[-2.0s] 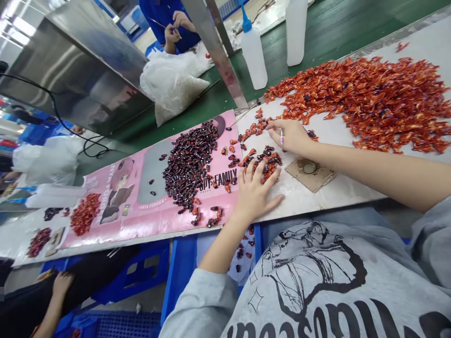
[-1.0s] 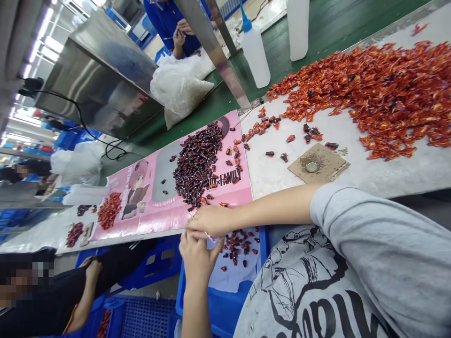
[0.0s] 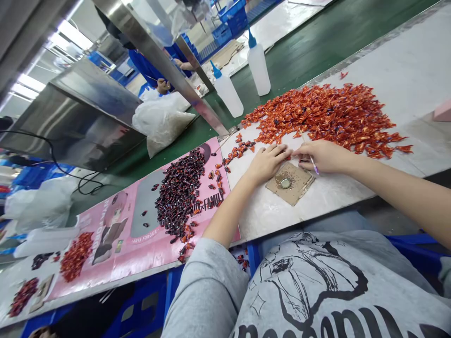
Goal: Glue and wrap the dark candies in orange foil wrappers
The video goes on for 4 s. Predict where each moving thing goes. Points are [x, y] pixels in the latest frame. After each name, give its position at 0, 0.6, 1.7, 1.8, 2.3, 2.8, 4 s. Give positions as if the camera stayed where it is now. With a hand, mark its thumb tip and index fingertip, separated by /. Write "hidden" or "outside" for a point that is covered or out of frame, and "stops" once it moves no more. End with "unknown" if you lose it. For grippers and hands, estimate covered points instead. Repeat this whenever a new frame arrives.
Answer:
wooden stick with purple end: [312, 161] [283, 190] [337, 177] [365, 176] [365, 182] [365, 184] [361, 181]
left hand: [281, 161]/[289, 152] [242, 184]/[243, 187] [218, 186]/[219, 179] [236, 166]/[238, 159] [252, 156]/[252, 154] [257, 145]/[257, 142] [261, 151]/[261, 147]
right hand: [298, 163]/[292, 158] [269, 183]/[261, 180] [314, 180]/[304, 173] [339, 181]/[329, 172] [343, 182]/[332, 185] [346, 182]/[338, 184] [341, 181]/[336, 184]

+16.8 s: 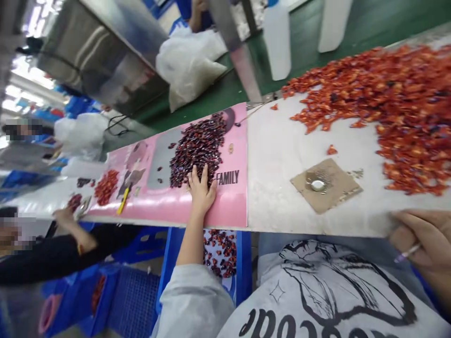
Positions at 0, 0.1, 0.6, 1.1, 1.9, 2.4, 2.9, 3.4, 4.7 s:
wooden stick with purple end: hidden [420, 245] outside [374, 188] [383, 170] [365, 178] [362, 180] [366, 177] [380, 171]
dark oval candy piece: hidden hidden hidden [235, 169] [287, 188] [284, 184] [285, 190] [289, 194] [278, 193]
left hand: [215, 180]/[205, 165] [223, 179]/[213, 163] [231, 173]/[235, 164] [230, 170]/[237, 166] [289, 192]/[284, 180] [284, 192]/[278, 178] [288, 189]/[284, 180] [294, 195]/[282, 190] [284, 191]/[274, 190]

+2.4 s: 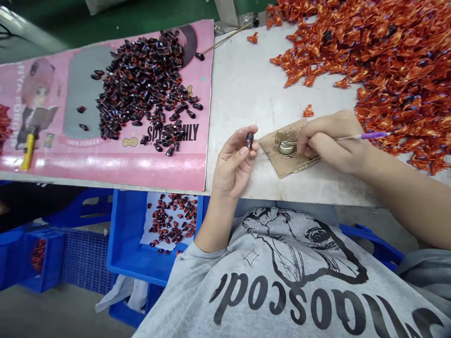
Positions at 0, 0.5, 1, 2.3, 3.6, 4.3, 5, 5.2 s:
wooden stick with purple end: [340, 139] [336, 141] [341, 138] [360, 126] [335, 146] [332, 148] [357, 133] [362, 138]
dark oval candy piece: [249, 139] [250, 147] [255, 153] [242, 151] [231, 150] [257, 151] [272, 156] [273, 156]
left hand: [248, 148]/[244, 130] [253, 145]/[251, 135] [258, 153]/[247, 147] [249, 148]/[238, 147] [222, 136]/[233, 140] [253, 149]/[255, 137] [272, 156]/[272, 146] [273, 155]/[272, 146]
right hand: [305, 138]/[302, 155] [304, 140]/[306, 159] [306, 140]/[310, 161] [318, 133]/[327, 152] [304, 141]/[303, 161] [302, 143]/[310, 163] [317, 137]/[311, 157] [306, 137]/[311, 163]

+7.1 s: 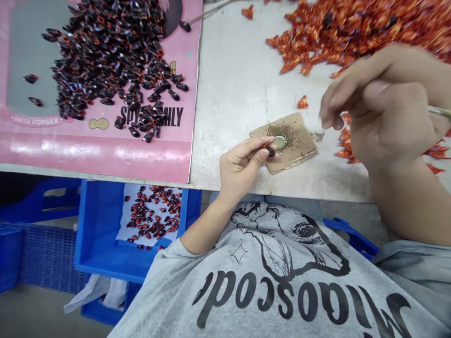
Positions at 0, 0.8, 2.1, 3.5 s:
wooden stick with purple end: [437, 111] [332, 77] [406, 81] [408, 123]
dark oval candy piece: [271, 151] [272, 154] [303, 139] [280, 152]
orange foil wrapper piece: hidden [303, 96] [313, 94] [294, 154]
left hand: [272, 151]/[272, 141] [271, 153]/[277, 145] [300, 141]/[307, 128] [308, 157]/[300, 144]
right hand: [357, 84]/[337, 102] [308, 103]/[306, 105] [308, 108]/[315, 92] [292, 155]/[289, 157]

